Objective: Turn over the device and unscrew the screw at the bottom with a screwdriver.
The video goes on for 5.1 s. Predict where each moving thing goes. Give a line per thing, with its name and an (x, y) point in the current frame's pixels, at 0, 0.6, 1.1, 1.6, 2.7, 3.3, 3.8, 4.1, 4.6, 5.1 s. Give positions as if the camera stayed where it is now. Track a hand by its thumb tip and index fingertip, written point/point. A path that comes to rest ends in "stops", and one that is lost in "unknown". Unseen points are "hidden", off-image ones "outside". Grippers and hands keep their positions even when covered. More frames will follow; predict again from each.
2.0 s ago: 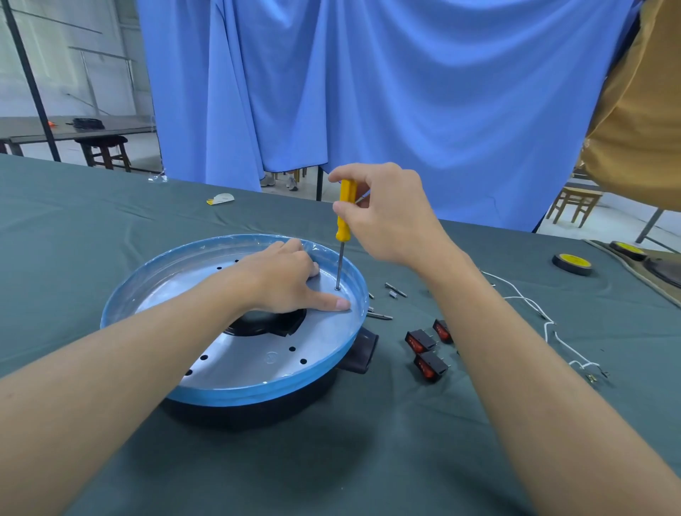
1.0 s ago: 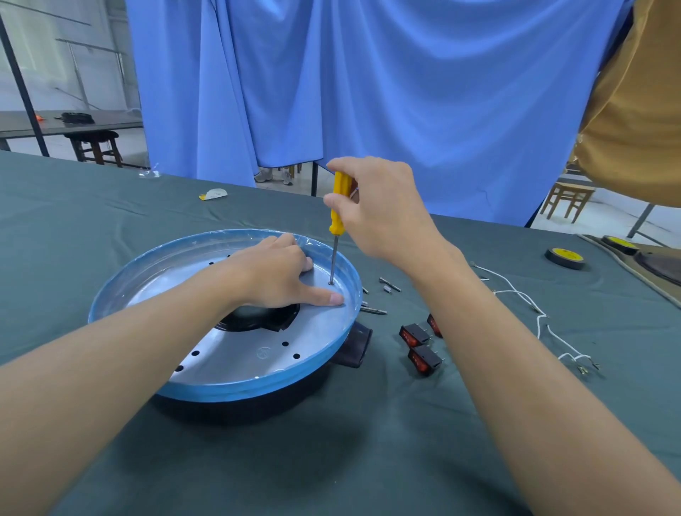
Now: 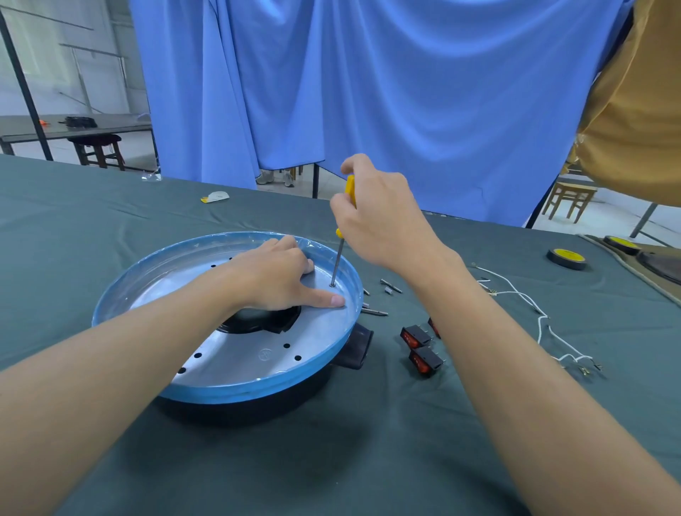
right hand: (345, 189)/(344, 180) (341, 189)/(363, 198) (345, 188)/(360, 197) (350, 205)/(357, 199) (343, 204)/(354, 200) (332, 196)/(358, 196) (343, 203)/(353, 202) (344, 200)/(357, 207) (346, 197)/(364, 207) (348, 201)/(355, 205)

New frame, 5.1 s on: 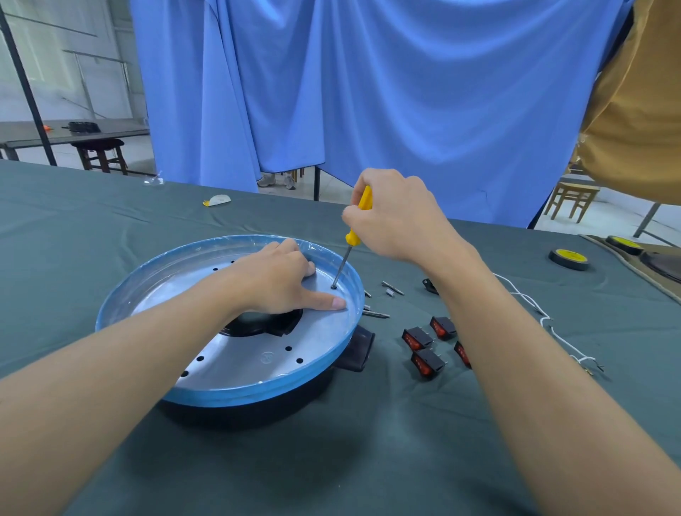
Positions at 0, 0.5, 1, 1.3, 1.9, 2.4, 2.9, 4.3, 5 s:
right hand: (348, 204)/(355, 208) (351, 206)/(363, 191) (327, 194)/(339, 182) (334, 197)/(339, 187) (339, 195)/(357, 197) (356, 204)/(364, 202) (345, 200)/(363, 201) (340, 201)/(365, 205) (336, 200)/(362, 205)

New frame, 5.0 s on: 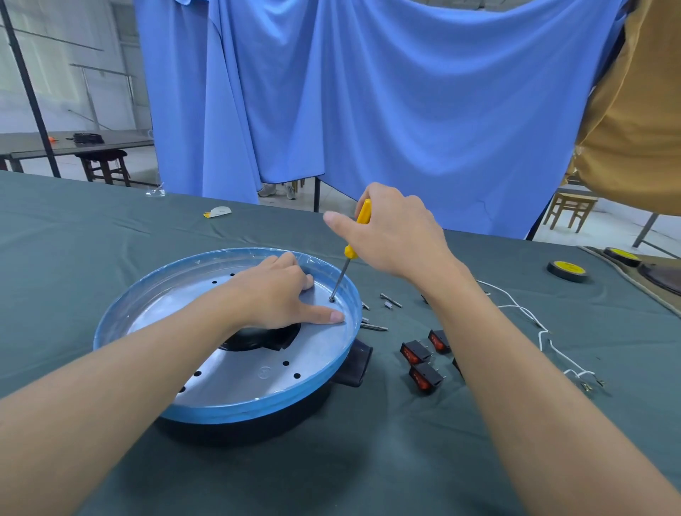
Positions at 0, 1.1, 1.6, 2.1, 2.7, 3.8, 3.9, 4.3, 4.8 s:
yellow-handled screwdriver: (352, 249) (352, 249) (354, 249) (350, 247) (349, 245) (398, 215) (406, 236) (393, 268) (393, 291)
long metal screw: (332, 300) (331, 300) (332, 300) (333, 300) (333, 291) (335, 271) (338, 268) (335, 262) (355, 287)
left hand: (341, 318)/(299, 307) (342, 318)/(303, 305) (342, 319)/(303, 305) (343, 317)/(297, 310) (341, 293)/(334, 281) (331, 257)/(333, 263) (331, 256)/(335, 260) (331, 250)/(335, 257) (310, 257)/(304, 261)
right hand: (334, 214)/(360, 218) (339, 217)/(359, 220) (337, 215)/(362, 212) (343, 219)/(361, 209) (341, 226)/(353, 210) (390, 175)/(410, 191) (381, 200)/(395, 212) (332, 269)/(335, 243) (365, 289)/(361, 285)

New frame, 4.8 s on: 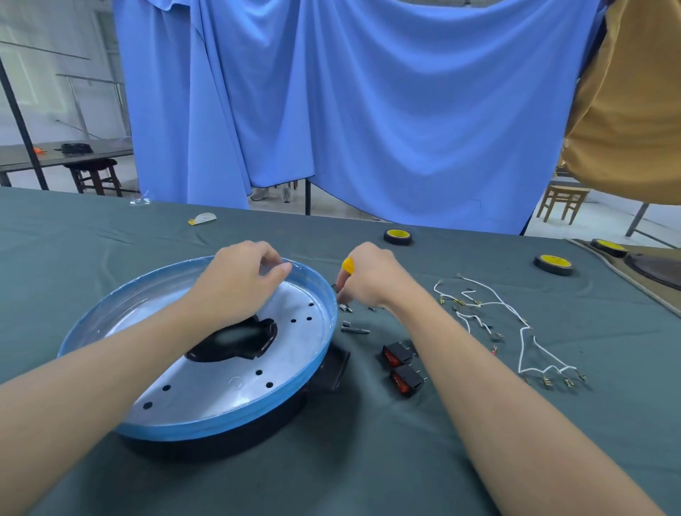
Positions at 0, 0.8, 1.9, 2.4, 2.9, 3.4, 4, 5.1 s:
yellow-handled screwdriver: (375, 293) (344, 312) (330, 295) (351, 306) (320, 324) (333, 318) (372, 278) (377, 290)
round blue metal plate: (202, 342) (176, 345) (154, 323) (120, 330) (117, 333) (137, 332) (202, 244) (303, 258)
black plastic ring base: (210, 393) (183, 398) (150, 375) stops
long metal screw: (336, 289) hidden (318, 326) stops
left hand: (288, 262)/(283, 266) (254, 297)/(262, 288) (243, 301)/(185, 328) (215, 322)/(153, 357) (221, 328)/(152, 346) (234, 328)/(173, 336) (274, 252)/(231, 269) (305, 300)/(280, 261)
right hand: (346, 291)/(343, 287) (322, 315)/(325, 305) (268, 259)/(301, 265) (288, 284)/(301, 305) (291, 323)/(298, 323) (303, 332)/(303, 316) (292, 243)/(321, 281) (354, 266)/(352, 266)

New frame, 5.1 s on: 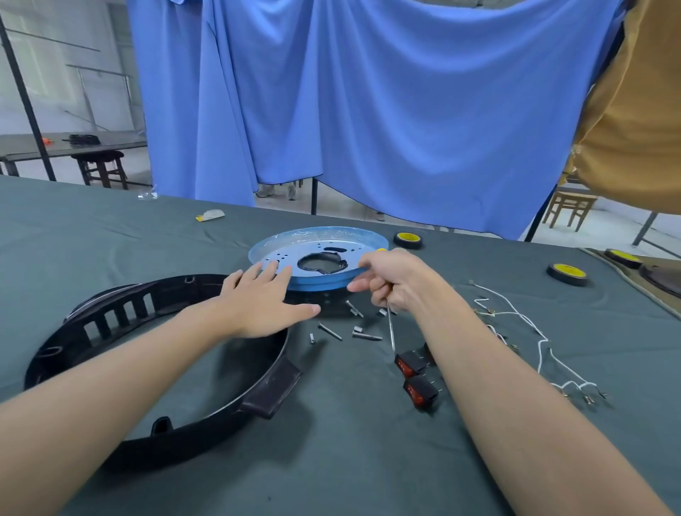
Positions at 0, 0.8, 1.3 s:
yellow-handled screwdriver: (387, 296) (345, 361) (347, 395)
left hand: (315, 304)/(289, 263) (318, 332)/(299, 298) (303, 383)/(267, 369)
right hand: (365, 270)/(363, 270) (332, 333)/(331, 311) (337, 354)/(353, 348)

